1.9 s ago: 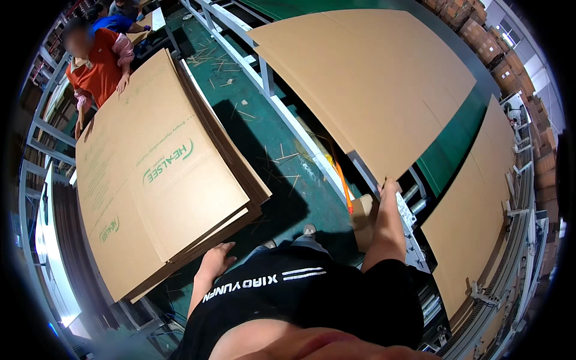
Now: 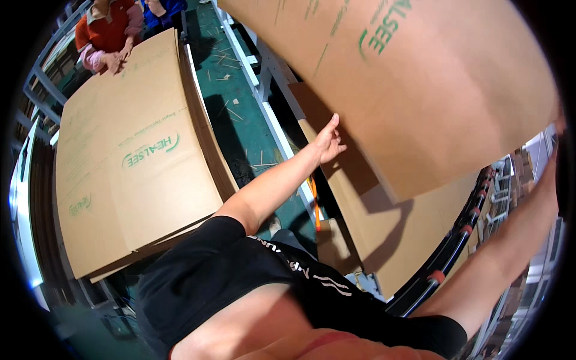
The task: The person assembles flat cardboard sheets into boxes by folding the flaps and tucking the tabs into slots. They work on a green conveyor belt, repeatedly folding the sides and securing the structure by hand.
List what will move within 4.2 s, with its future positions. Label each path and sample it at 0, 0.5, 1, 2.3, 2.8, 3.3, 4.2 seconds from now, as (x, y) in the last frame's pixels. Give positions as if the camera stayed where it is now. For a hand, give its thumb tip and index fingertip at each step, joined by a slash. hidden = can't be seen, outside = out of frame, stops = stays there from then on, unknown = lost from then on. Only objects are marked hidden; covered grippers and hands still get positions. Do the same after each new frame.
cardboard box blank with green print: (423, 81) (321, 95) (229, 122) (117, 160) (112, 164) (115, 154) (120, 174)
left hand: (332, 114)/(339, 126) (265, 114)/(266, 112) (122, 173)/(124, 169) (144, 257)/(136, 250) (156, 251)/(157, 247) (156, 250)/(158, 246) (152, 254)/(153, 252)

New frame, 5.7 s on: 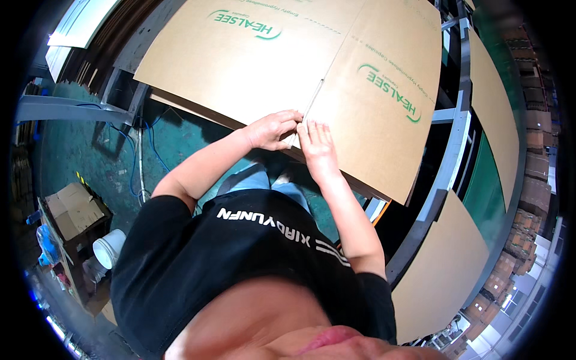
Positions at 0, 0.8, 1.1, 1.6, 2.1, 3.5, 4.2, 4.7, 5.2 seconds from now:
cardboard box blank with green print: (324, 63) (321, 64) (324, 68) (326, 59) (324, 66) (328, 45) (353, 47) (375, 52) (375, 52)
cardboard box blank with green print: (436, 270) (436, 270) (436, 270) (436, 270) (436, 270) (436, 270) (457, 222) (507, 249) (510, 229)
left hand: (288, 144)/(296, 129) (290, 146)/(289, 119) (286, 147)/(284, 121) (293, 151)/(289, 126) (292, 147)/(288, 125) (276, 150)/(296, 132) (267, 123)/(269, 119) (374, 116)/(389, 108) (439, 205)/(435, 206)
right hand: (314, 144)/(307, 125) (296, 144)/(294, 129) (294, 142)/(292, 132) (295, 142)/(300, 131) (297, 146)/(302, 144) (400, 142)/(412, 154) (394, 285)/(402, 284) (455, 235)/(458, 233) (518, 279)/(518, 278)

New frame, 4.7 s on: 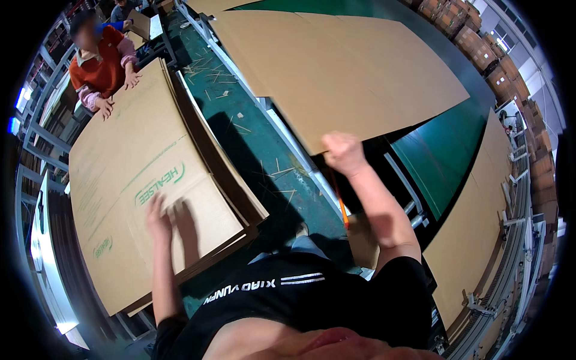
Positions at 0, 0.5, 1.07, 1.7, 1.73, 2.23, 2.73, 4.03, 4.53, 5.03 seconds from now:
cardboard box blank with green print: (342, 72) (340, 39) (320, 24) (89, 266) (92, 269) (126, 240) (114, 248) (87, 286) (104, 245) (90, 266)
left hand: (168, 213)/(165, 197) (311, 147)/(316, 148) (268, 94)/(267, 94) (99, 267)/(101, 246) (98, 277)/(99, 257) (135, 297)/(125, 287) (179, 285)/(176, 282) (173, 278)/(163, 273) (171, 279)/(158, 270) (174, 277)/(160, 268)
right hand: (334, 150)/(330, 146) (458, 28)/(458, 28) (362, 86)/(360, 86) (280, 193)/(273, 171) (263, 212)/(257, 189) (180, 293)/(184, 297) (350, 169)/(340, 172) (180, 272)/(160, 267) (174, 277)/(164, 274) (176, 274)/(170, 272)

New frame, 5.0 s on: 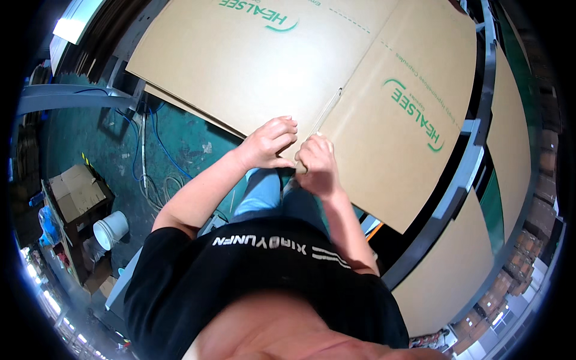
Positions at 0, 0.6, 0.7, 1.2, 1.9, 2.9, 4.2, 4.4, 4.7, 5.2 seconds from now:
cardboard box blank with green print: (337, 76) (333, 58) (340, 60) (340, 54) (328, 52) (306, 58) (359, 67) (372, 68) (372, 49) (395, 65)
cardboard box blank: hidden hidden hidden outside outside outside outside (502, 252) (513, 254) (520, 284)
left hand: (295, 166)/(296, 138) (287, 165)/(306, 139) (286, 164)/(305, 139) (285, 166)/(305, 139) (286, 167)/(298, 149) (299, 171)/(299, 166) (272, 161)/(295, 141) (266, 155)/(291, 137) (251, 146)/(264, 124) (278, 134)/(295, 99)
right hand: (300, 165)/(301, 159) (311, 179)/(320, 160) (311, 180)/(323, 161) (403, 207)/(411, 208) (410, 206)/(408, 208) (388, 174)/(406, 175) (418, 225)/(426, 227) (414, 258)/(425, 261) (438, 235)/(446, 229) (472, 230)/(476, 225)

